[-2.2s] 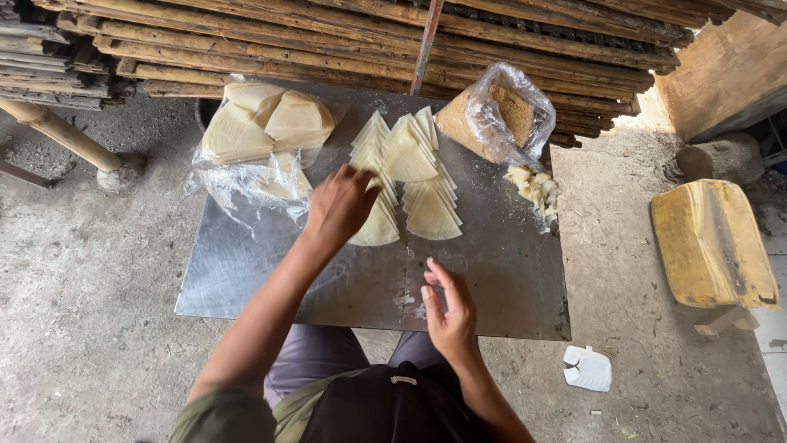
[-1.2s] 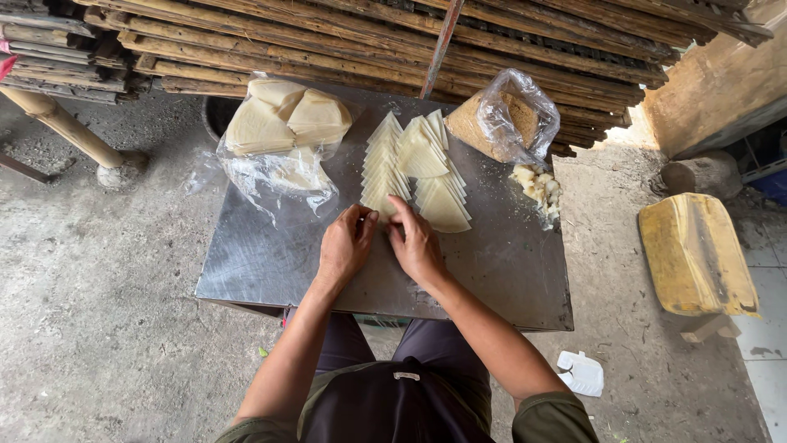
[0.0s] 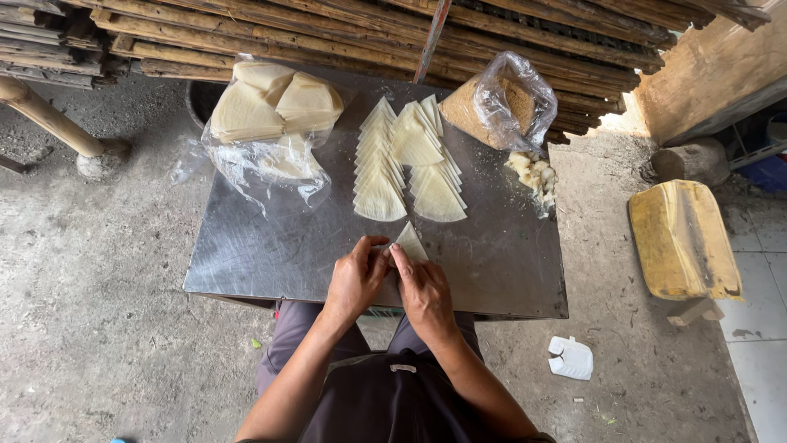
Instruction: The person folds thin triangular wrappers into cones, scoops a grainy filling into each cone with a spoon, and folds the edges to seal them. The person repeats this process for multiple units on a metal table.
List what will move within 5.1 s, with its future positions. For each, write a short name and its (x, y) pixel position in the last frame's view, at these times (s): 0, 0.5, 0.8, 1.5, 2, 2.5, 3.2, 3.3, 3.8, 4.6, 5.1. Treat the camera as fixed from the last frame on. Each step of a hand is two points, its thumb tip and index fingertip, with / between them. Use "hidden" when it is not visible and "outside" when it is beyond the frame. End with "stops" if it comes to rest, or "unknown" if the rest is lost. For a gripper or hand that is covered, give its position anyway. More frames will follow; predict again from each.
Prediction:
metal spoon: hidden hidden hidden (522, 119) (521, 124) (546, 120) (555, 173) (520, 199) (456, 258) (449, 262) (455, 257)
right hand: (402, 267)/(398, 243) (417, 267)/(424, 242) (531, 191)/(550, 175) (534, 125)/(537, 112) (533, 135)/(532, 126) (567, 135)/(559, 129) (594, 198)/(588, 191) (564, 220)/(556, 212) (495, 274)/(483, 264) (488, 280)/(477, 270) (490, 267)/(479, 258)

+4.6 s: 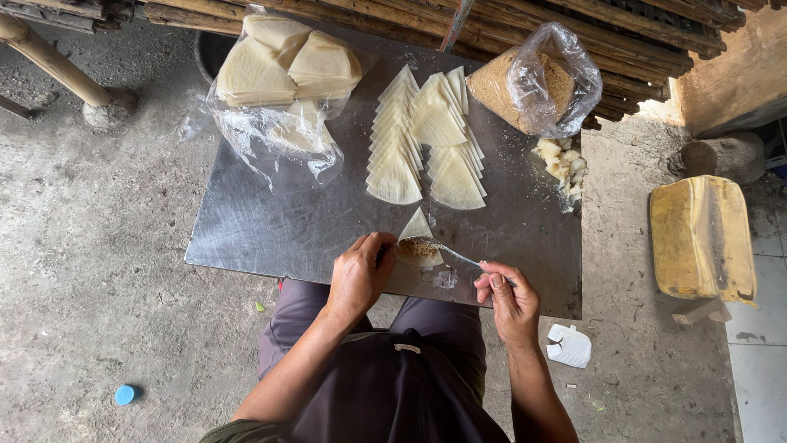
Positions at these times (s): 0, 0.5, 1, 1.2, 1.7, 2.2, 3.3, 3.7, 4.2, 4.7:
metal spoon: (456, 255) (463, 250) (484, 266) (487, 280) (596, 190) (590, 138) (464, 284) (459, 279) (539, 230) (573, 112)
right hand: (496, 278)/(485, 265) (500, 264)/(489, 254) (518, 287)/(509, 276) (519, 299)/(512, 288) (630, 219)/(623, 208) (600, 184)/(600, 168) (477, 311)/(475, 302) (480, 302)/(474, 295) (587, 258)/(579, 249) (581, 142)/(585, 121)

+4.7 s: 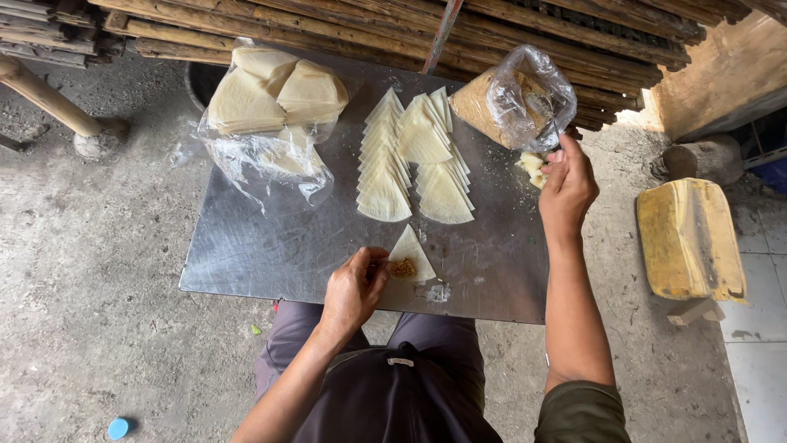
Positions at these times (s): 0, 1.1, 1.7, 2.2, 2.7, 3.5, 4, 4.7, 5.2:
thin triangular wrapper: (409, 258) (414, 257) (414, 254) (411, 248) (411, 246) (410, 244) (410, 242) (416, 247) (418, 241)
left hand: (388, 264)/(382, 255) (396, 263)/(391, 248) (396, 269)/(394, 253) (397, 265)/(397, 245) (401, 269)/(403, 258) (401, 276)/(406, 259) (403, 278)/(407, 256) (406, 253)/(406, 243) (402, 247)/(398, 241)
right hand: (561, 153)/(564, 133) (437, 281)/(440, 262) (432, 273)/(441, 243) (419, 268)/(430, 238) (414, 272)/(423, 240) (417, 271)/(416, 246) (415, 268)/(414, 245) (419, 260)/(425, 231) (411, 267)/(413, 251)

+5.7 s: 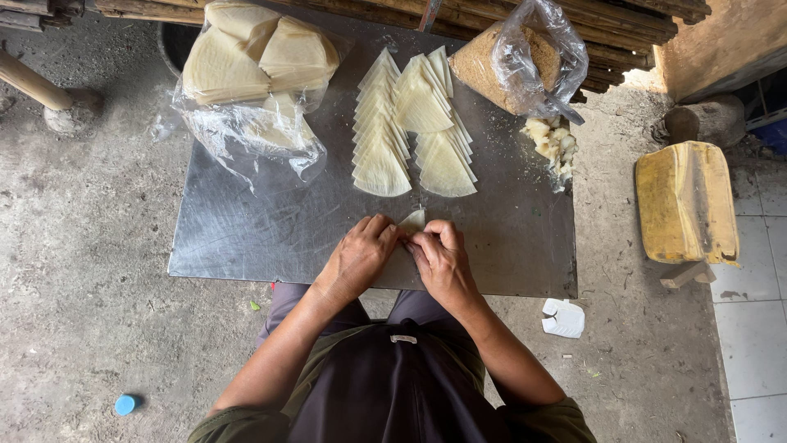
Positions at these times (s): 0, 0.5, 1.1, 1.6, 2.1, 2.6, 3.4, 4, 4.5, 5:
thin triangular wrapper: (412, 225) (411, 225) (413, 224) (414, 221) (412, 224) (412, 223) (413, 218) (412, 216) (409, 209) (414, 202)
left hand: (393, 242)/(396, 230) (396, 242)/(391, 236) (402, 238)/(397, 236) (403, 240)/(398, 229) (402, 233)/(400, 227) (404, 224)/(400, 218) (403, 224)/(406, 217) (398, 226)/(406, 211) (387, 218)/(398, 191) (387, 218)/(397, 194)
right hand: (412, 247)/(412, 236) (416, 245)/(416, 239) (409, 250)/(416, 241) (409, 241)/(412, 233) (407, 243)/(415, 237) (409, 239)/(414, 230) (414, 230)/(415, 219) (419, 226)/(419, 215) (413, 228)/(419, 196) (417, 217)/(417, 192)

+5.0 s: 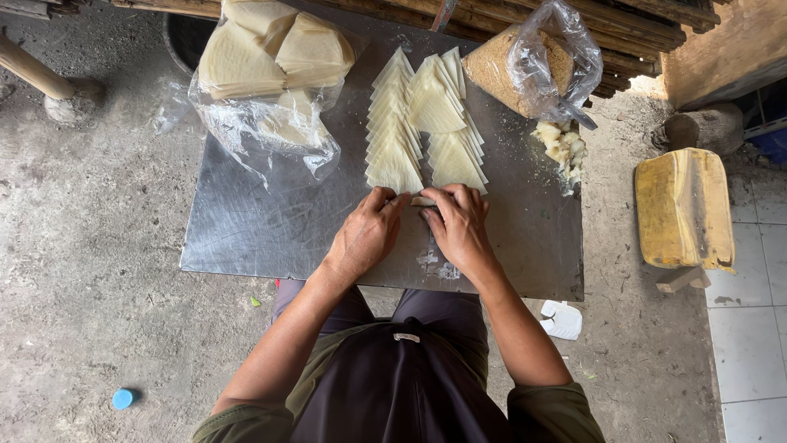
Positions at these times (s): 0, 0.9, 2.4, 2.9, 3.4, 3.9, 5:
thin triangular wrapper: (422, 201) (427, 337) hidden hidden hidden hidden hidden
thin triangular wrapper: (393, 171) (393, 171) (388, 162) (449, 141) (410, 210) (411, 225) (412, 225)
metal spoon: (578, 114) (578, 114) (578, 114) (578, 114) (578, 114) (578, 114) (597, 98)
left hand: (395, 216)/(406, 192) (397, 217)/(407, 193) (373, 178)/(367, 163) (378, 187)/(378, 174) (383, 209)/(379, 196) (395, 228)/(383, 215) (393, 229)/(383, 217)
right hand: (424, 216)/(425, 191) (437, 336)/(429, 329) (394, 183)/(397, 163) (462, 139)/(478, 112) (406, 230)/(398, 207) (586, 139)/(612, 125) (619, 112)/(609, 105)

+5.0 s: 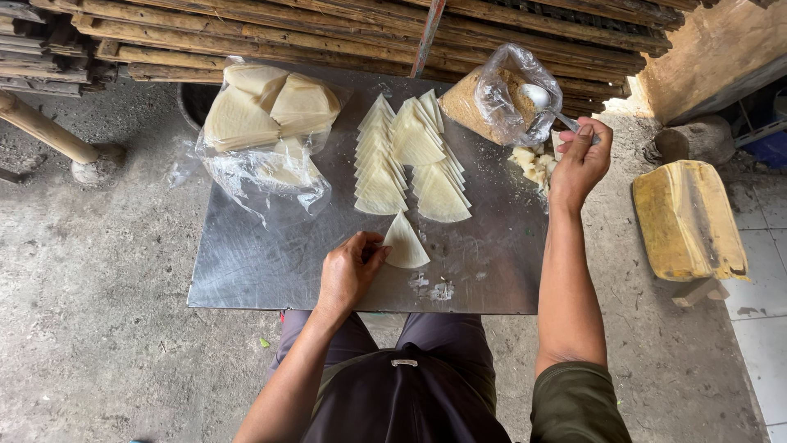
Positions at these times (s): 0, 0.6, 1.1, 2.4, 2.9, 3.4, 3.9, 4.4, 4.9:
metal spoon: (561, 117) (548, 130) (560, 120) (451, 246) (444, 249) (443, 249) (446, 245) (476, 222) (564, 116)
right hand: (588, 127)/(579, 122) (561, 127)/(554, 124) (582, 128)/(577, 123) (488, 256)/(476, 247) (478, 263)/(470, 254) (478, 263)/(471, 254) (480, 254)/(472, 247) (523, 223)/(517, 219) (588, 119)/(584, 115)

